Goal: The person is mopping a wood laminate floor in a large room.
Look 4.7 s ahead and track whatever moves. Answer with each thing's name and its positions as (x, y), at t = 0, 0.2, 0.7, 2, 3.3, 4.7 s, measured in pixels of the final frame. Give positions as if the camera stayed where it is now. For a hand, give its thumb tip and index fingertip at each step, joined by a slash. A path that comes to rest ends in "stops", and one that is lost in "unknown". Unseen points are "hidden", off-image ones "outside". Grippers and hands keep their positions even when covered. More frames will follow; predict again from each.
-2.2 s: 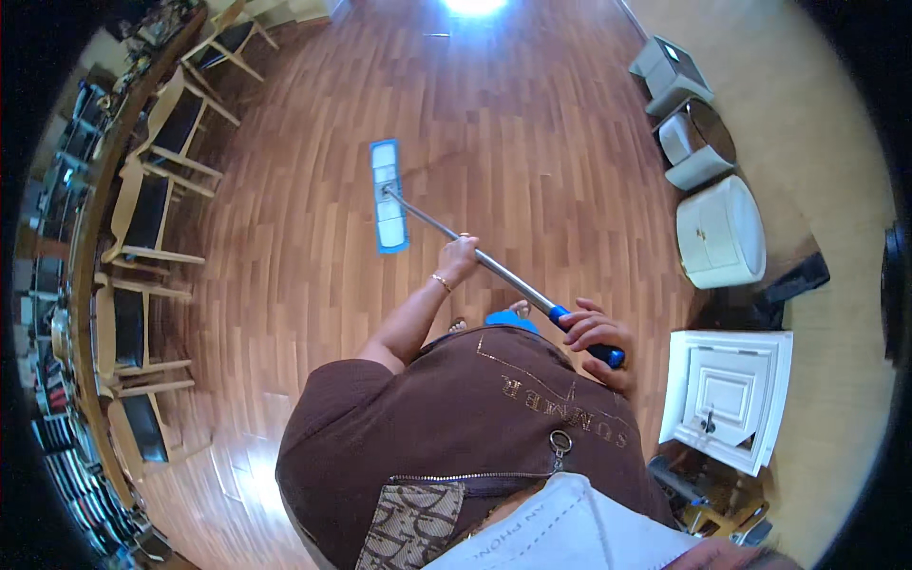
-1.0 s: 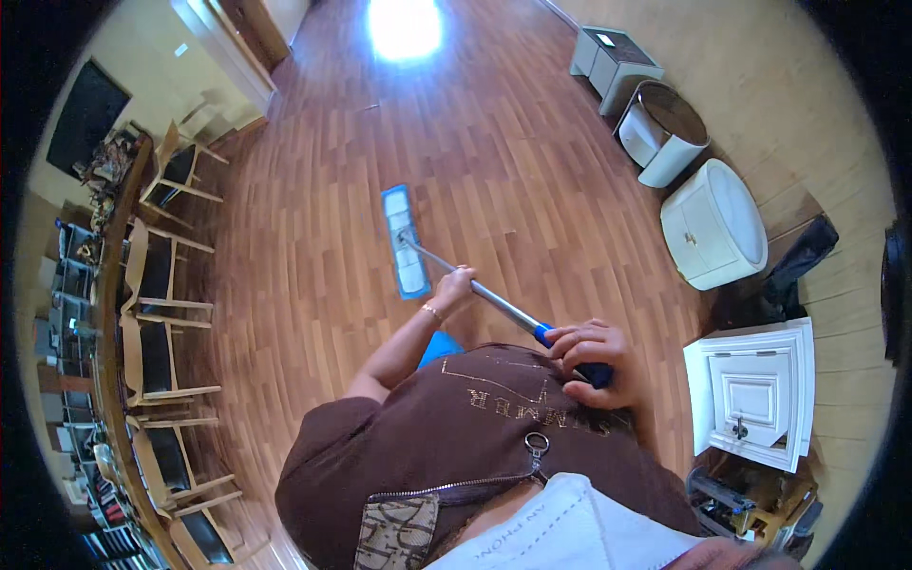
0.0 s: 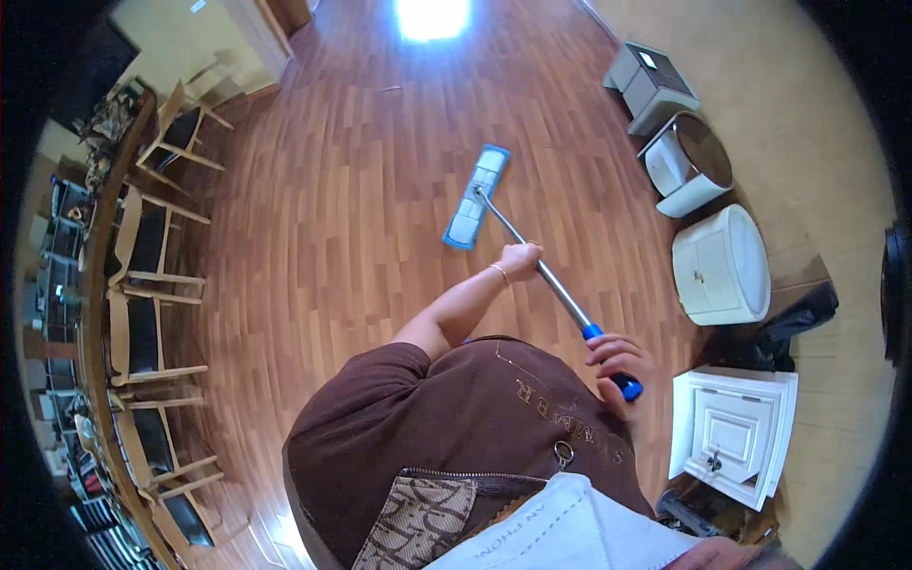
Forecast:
blue flat mop with metal handle: (509, 227) (460, 209) (349, 234) (537, 131) (409, 62) (501, 43)
left hand: (534, 269)/(535, 264) (493, 246)/(489, 243) (402, 251)/(392, 254) (567, 205)/(568, 203) (438, 107)/(431, 107) (531, 103)/(534, 103)
right hand: (597, 383)/(603, 376) (554, 345)/(559, 335) (481, 281)/(481, 276) (611, 202)/(615, 216) (505, 48)/(506, 46) (498, 25)/(511, 34)

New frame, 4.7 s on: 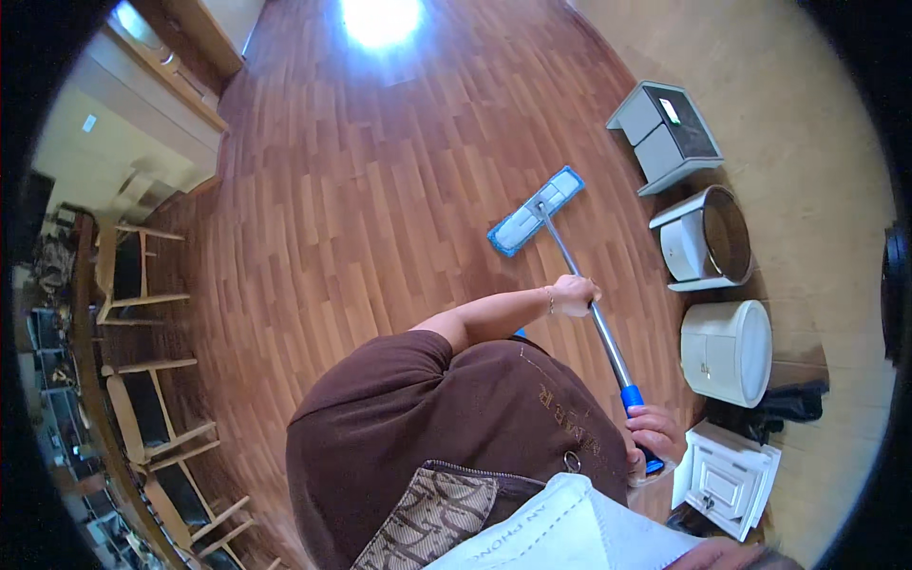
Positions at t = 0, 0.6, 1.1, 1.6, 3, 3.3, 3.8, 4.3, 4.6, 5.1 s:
blue flat mop with metal handle: (566, 252) (452, 141) (407, 148) (490, 102) (486, 54) (422, 49) (358, 63) (389, 37) (455, 13) (549, 21)
left hand: (585, 307)/(587, 304) (479, 189)/(477, 185) (436, 183)/(425, 184) (513, 156)/(511, 155) (518, 114)/(519, 111) (470, 97)/(468, 95) (401, 100)/(401, 97) (436, 74)/(431, 76) (498, 59)/(494, 60) (565, 82)/(562, 81)
right hand: (629, 452)/(637, 434) (573, 228)/(575, 219) (548, 152)/(548, 153) (635, 145)/(633, 144) (557, 71)/(563, 65) (530, 40)/(529, 37) (476, 17)/(461, 21) outside outside outside

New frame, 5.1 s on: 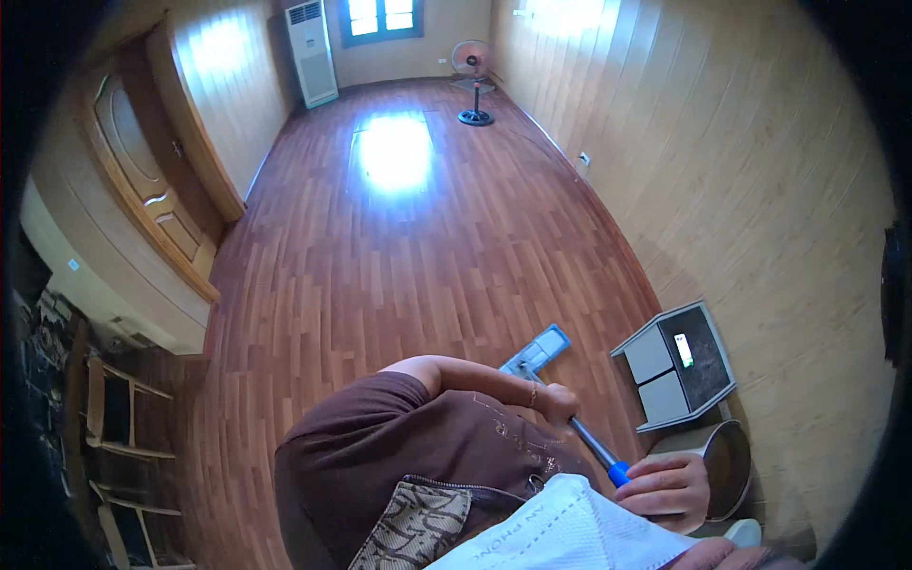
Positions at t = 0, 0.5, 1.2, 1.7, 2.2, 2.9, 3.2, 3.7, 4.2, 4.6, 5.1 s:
blue flat mop with metal handle: (553, 402) (543, 363) (426, 290) (375, 261) (414, 244) (448, 199) (430, 170) (418, 179) (455, 153) (473, 136) (457, 128)
left hand: (564, 434)/(561, 422) (562, 404)/(560, 400) (462, 328)/(456, 326) (410, 301)/(401, 298) (461, 305)/(463, 304) (482, 262)/(483, 260) (457, 223)/(456, 220) (434, 224)/(429, 223) (470, 202)/(469, 200) (491, 188)/(492, 185) (479, 171)/(479, 170)
right hand: (631, 528)/(625, 523) (626, 523)/(633, 486) (521, 372)/(518, 359) (435, 314)/(437, 310) (435, 281)/(460, 289) (475, 212)/(495, 213) (469, 164)/(478, 165) (488, 174)/(492, 175) (510, 147)/(515, 146) (492, 116)/(501, 119) (488, 110)/(494, 110)

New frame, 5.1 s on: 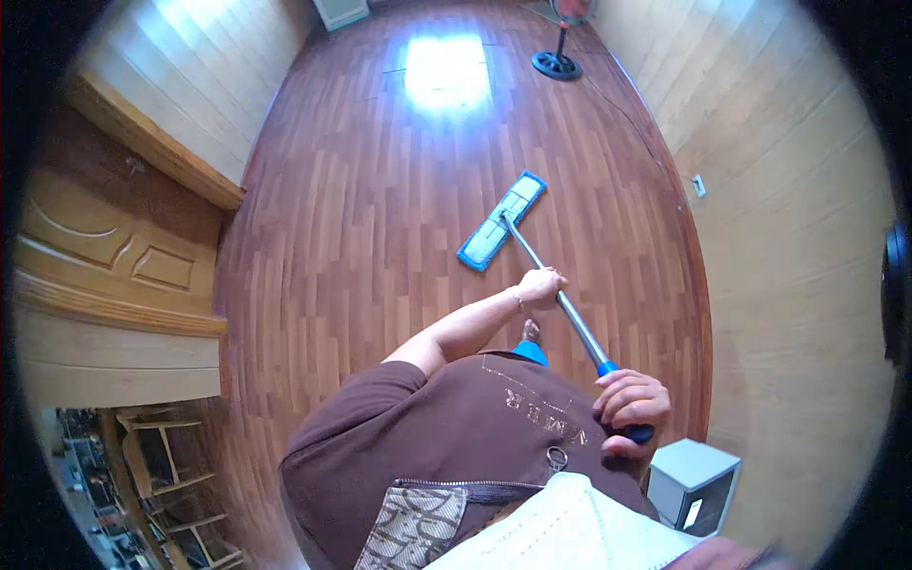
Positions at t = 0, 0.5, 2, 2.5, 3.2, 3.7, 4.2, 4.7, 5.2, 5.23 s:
blue flat mop with metal handle: (530, 254) (452, 179) (413, 176) (447, 156) (551, 180) (527, 99) (487, 80) (488, 51) (500, 29) (501, 30)
left hand: (553, 298)/(555, 294) (485, 225)/(479, 196) (463, 213)/(447, 214) (445, 217)/(429, 215) (539, 220)/(526, 207) (547, 94)/(544, 95) (539, 78)/(532, 80) (533, 49)/(512, 45) (481, 13)/(472, 9) (481, 14)/(472, 9)
right hand: (601, 450)/(619, 425) (538, 239)/(550, 215) (425, 208)/(421, 206) (424, 194)/(428, 193) (501, 200)/(514, 205) (500, 141)/(500, 135) (456, 135)/(458, 132) (462, 95)/(466, 96) (478, 66)/(489, 67) (480, 66)/(490, 67)

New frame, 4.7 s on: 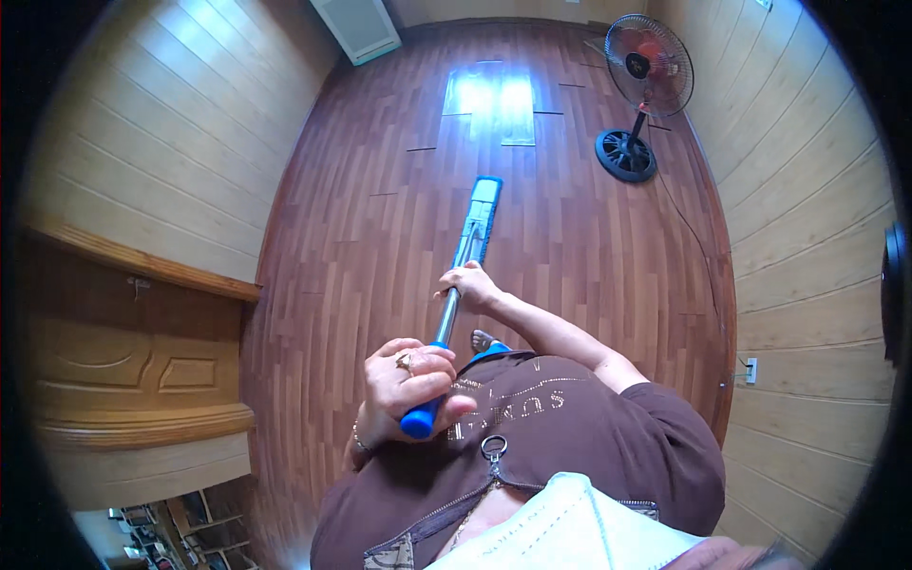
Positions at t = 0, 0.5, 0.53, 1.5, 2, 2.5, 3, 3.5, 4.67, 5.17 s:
blue flat mop with metal handle: (462, 266) (490, 212) (493, 209) (445, 101) (424, 113) (445, 107) (448, 109) (439, 113) (421, 112) (409, 113)
left hand: (483, 412)/(445, 389) (378, 304)/(366, 276) (384, 293)/(371, 267) (462, 106)/(448, 99) (497, 67)/(474, 69) (495, 92)/(482, 88) (494, 107)/(477, 115) (456, 107)/(454, 112) (463, 133)/(465, 144) (430, 134)/(428, 145)
right hand: (441, 301)/(449, 299) (468, 249)/(487, 249) (473, 245)/(491, 245) (456, 148)/(452, 146) (438, 166)/(430, 168) (477, 65)/(462, 69) (535, 18)/(520, 23) outside (417, 13)/(417, 21) (396, 60)/(393, 70)

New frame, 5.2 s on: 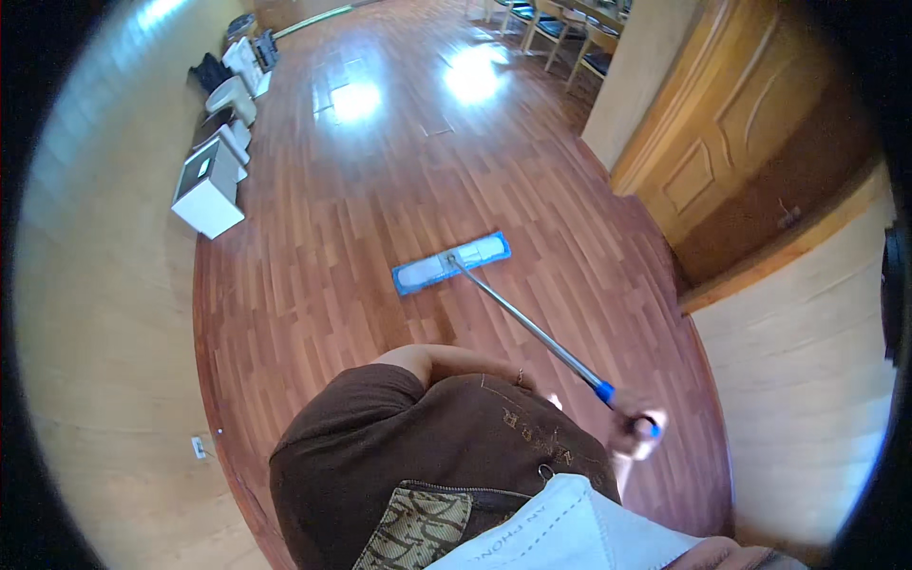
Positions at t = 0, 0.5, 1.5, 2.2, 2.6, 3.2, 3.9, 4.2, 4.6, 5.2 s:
blue flat mop with metal handle: (520, 316) (515, 338) (391, 252) (379, 198) (382, 151) (443, 75) (394, 57) (382, 62) (366, 41) (361, 39)
left hand: (539, 425)/(535, 415) (559, 466)/(552, 460) (445, 339)/(444, 307) (392, 257)/(387, 247) (393, 192)/(392, 185) (490, 55)/(493, 46) (412, 39)/(401, 40) (398, 47)/(391, 47) (365, 12)/(360, 12) (359, 20)/(353, 23)
right hand: (643, 429)/(635, 415) (592, 395)/(586, 397) (487, 344)/(508, 318) (373, 237)/(382, 233) (374, 194)/(381, 190) (417, 149)/(419, 143) (383, 99)/(384, 98) (379, 95)/(381, 97) (357, 94)/(363, 90) (359, 80)/(358, 76)

